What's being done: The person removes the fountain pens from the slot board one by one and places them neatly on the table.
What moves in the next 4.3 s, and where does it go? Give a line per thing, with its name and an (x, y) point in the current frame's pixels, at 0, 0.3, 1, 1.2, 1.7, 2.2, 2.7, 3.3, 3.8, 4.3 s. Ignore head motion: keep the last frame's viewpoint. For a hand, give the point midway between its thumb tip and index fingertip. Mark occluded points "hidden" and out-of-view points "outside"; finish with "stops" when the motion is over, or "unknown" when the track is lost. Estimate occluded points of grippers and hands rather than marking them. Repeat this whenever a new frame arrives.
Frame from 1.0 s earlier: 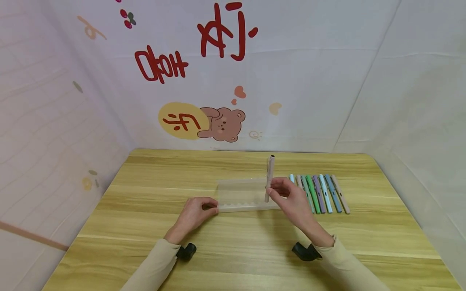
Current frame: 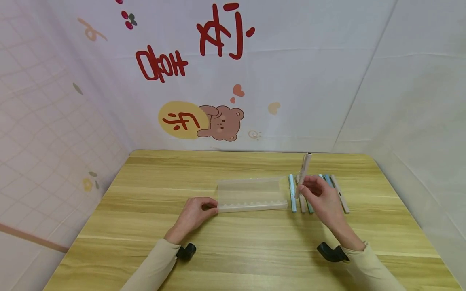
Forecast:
pale pink fountain pen: (302, 175) (311, 172) (330, 171) (334, 172) (345, 172) (352, 175) (354, 178) (353, 183) (349, 188) (347, 191)
right hand: (302, 184) (310, 182) (330, 181) (334, 181) (345, 181) (354, 183) (357, 185) (356, 188) (353, 193) (352, 196)

